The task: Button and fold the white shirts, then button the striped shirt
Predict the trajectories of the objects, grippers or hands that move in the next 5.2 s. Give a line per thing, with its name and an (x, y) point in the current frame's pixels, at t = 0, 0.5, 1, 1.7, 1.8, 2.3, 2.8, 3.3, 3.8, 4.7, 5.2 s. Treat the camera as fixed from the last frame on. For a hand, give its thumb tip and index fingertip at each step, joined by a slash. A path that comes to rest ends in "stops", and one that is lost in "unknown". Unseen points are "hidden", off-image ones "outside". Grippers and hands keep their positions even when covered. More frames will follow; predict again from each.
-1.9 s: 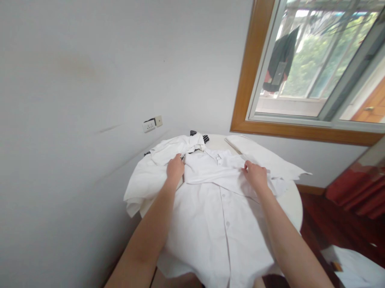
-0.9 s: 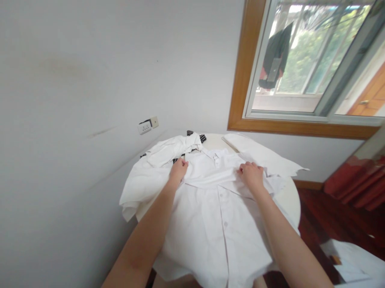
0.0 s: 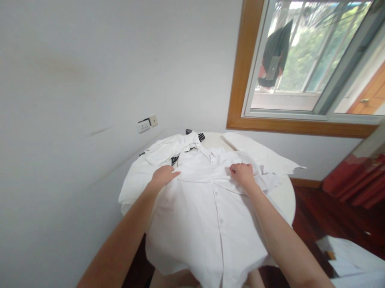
white button-up shirt: (209, 203) (209, 204) (211, 204) (214, 206) (214, 206) (214, 206) (216, 209) (215, 209) (214, 205) (216, 208) (217, 207)
left hand: (180, 171)/(174, 174) (177, 169)/(169, 176) (180, 164)/(178, 163) (191, 166)/(191, 162) (192, 167)/(191, 162) (193, 167)/(187, 159) (189, 166)/(186, 160) (188, 166)/(183, 160) (187, 161)/(185, 156) (217, 178)/(213, 169) (217, 178)/(214, 169)
right hand: (232, 169)/(232, 171) (232, 171)/(231, 173) (230, 170)/(229, 172) (252, 168)/(251, 170) (251, 171)/(252, 172) (257, 165)/(258, 164) (272, 200)/(273, 198) (234, 196)/(229, 189) (220, 201)/(215, 188) (260, 165)/(264, 168) (264, 152)/(266, 154)

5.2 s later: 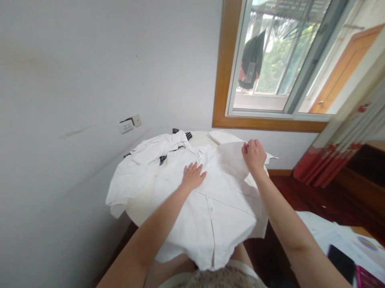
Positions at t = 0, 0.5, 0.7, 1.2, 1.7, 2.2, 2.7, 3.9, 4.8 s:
left hand: (206, 172)/(202, 165) (204, 173)/(202, 166) (204, 173)/(202, 166) (204, 173)/(202, 166) (204, 172)/(202, 166) (205, 164)/(208, 162) (211, 172)/(208, 174) (177, 180)/(177, 172) (166, 211)/(161, 203)
right hand: (245, 146)/(246, 148) (227, 161)/(225, 161) (229, 163)/(229, 164) (227, 168)/(227, 167) (235, 156)/(233, 154) (232, 156)/(227, 154) (215, 165)/(210, 163) (234, 163)/(231, 160) (233, 161)/(234, 162)

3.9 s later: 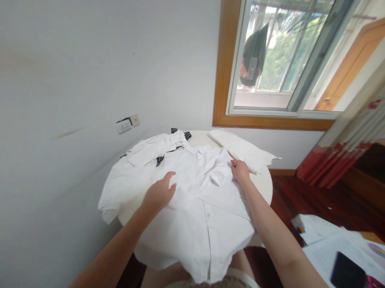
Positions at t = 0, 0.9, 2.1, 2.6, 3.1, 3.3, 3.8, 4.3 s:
left hand: (173, 183)/(174, 174) (160, 218)/(156, 208) (153, 207)/(154, 209) (163, 214)/(157, 222) (155, 211)/(152, 217) stops
right hand: (235, 165)/(231, 161) (234, 162)/(234, 164) (224, 156)/(221, 157) (227, 150)/(226, 151) (225, 151)/(225, 151) (225, 151)/(223, 150) (223, 164)/(223, 159) (219, 163)/(222, 157)

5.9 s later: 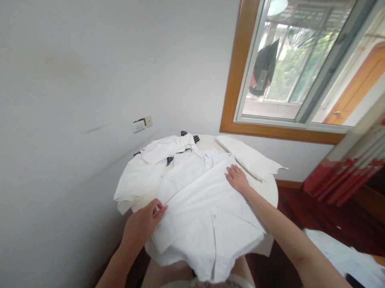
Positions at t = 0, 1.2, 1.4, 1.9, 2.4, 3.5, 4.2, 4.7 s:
white button-up shirt: (209, 206) (209, 206) (208, 206) (206, 204) (206, 205) (208, 208) (205, 204) (205, 188)
left hand: (164, 207)/(159, 212) (192, 219)/(196, 204) (188, 167)/(190, 165) (181, 154)/(182, 154) (182, 156)/(184, 156) (186, 162)/(188, 161) (181, 152)/(181, 153) (180, 133)/(182, 135)
right hand: (226, 174)/(228, 168) (217, 171)/(218, 167) (225, 158)/(226, 156) (226, 157)/(222, 152) (225, 156)/(222, 156) (225, 164)/(221, 162) (223, 154)/(222, 155) (221, 140)/(220, 141)

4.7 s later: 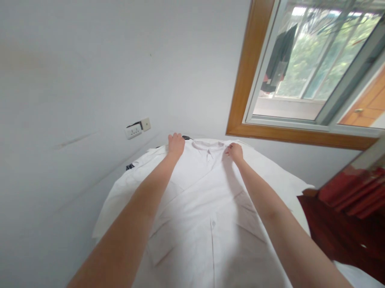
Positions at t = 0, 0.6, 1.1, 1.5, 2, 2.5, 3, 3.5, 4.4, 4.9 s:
white button-up shirt: (211, 211) (209, 210) (210, 211) (210, 213) (210, 219) (210, 220) (211, 222) (213, 230) (213, 231) (216, 239)
left hand: (181, 142)/(183, 143) (198, 155)/(201, 153) (202, 160)/(203, 153) (201, 177)/(204, 169) (196, 181)/(196, 172) (190, 185)/(190, 175) (187, 211)/(190, 197) (203, 252)/(209, 231) outside/(153, 278) outside/(150, 274)
right hand: (230, 149)/(228, 149) (217, 161)/(216, 161) (209, 161)/(213, 156) (223, 168)/(223, 162) (222, 179)/(223, 170) (218, 189)/(219, 178) (230, 205)/(231, 191) (218, 246)/(216, 222) outside/(283, 267) outside/(300, 287)

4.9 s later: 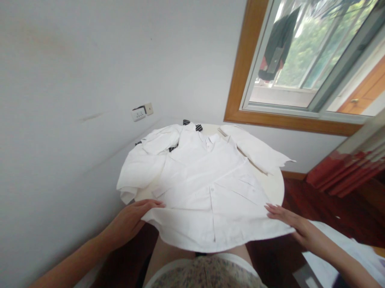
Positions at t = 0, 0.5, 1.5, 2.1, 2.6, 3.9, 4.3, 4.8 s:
white button-up shirt: (210, 189) (212, 191) (210, 165) (205, 167) (206, 166) (208, 181) stops
left hand: (149, 215)/(162, 209) (148, 226)/(163, 221) (177, 141)/(170, 144) (172, 140)/(171, 145) (191, 152)/(194, 149) (180, 202)/(183, 182) (210, 165)/(212, 158) (196, 160)/(191, 154)
right hand: (285, 229)/(268, 217) (290, 234)/(276, 220) (243, 146)/(247, 143) (244, 150)/(243, 144) (224, 155)/(223, 153) (250, 193)/(248, 181) (212, 163)/(211, 157) (225, 159)/(229, 155)

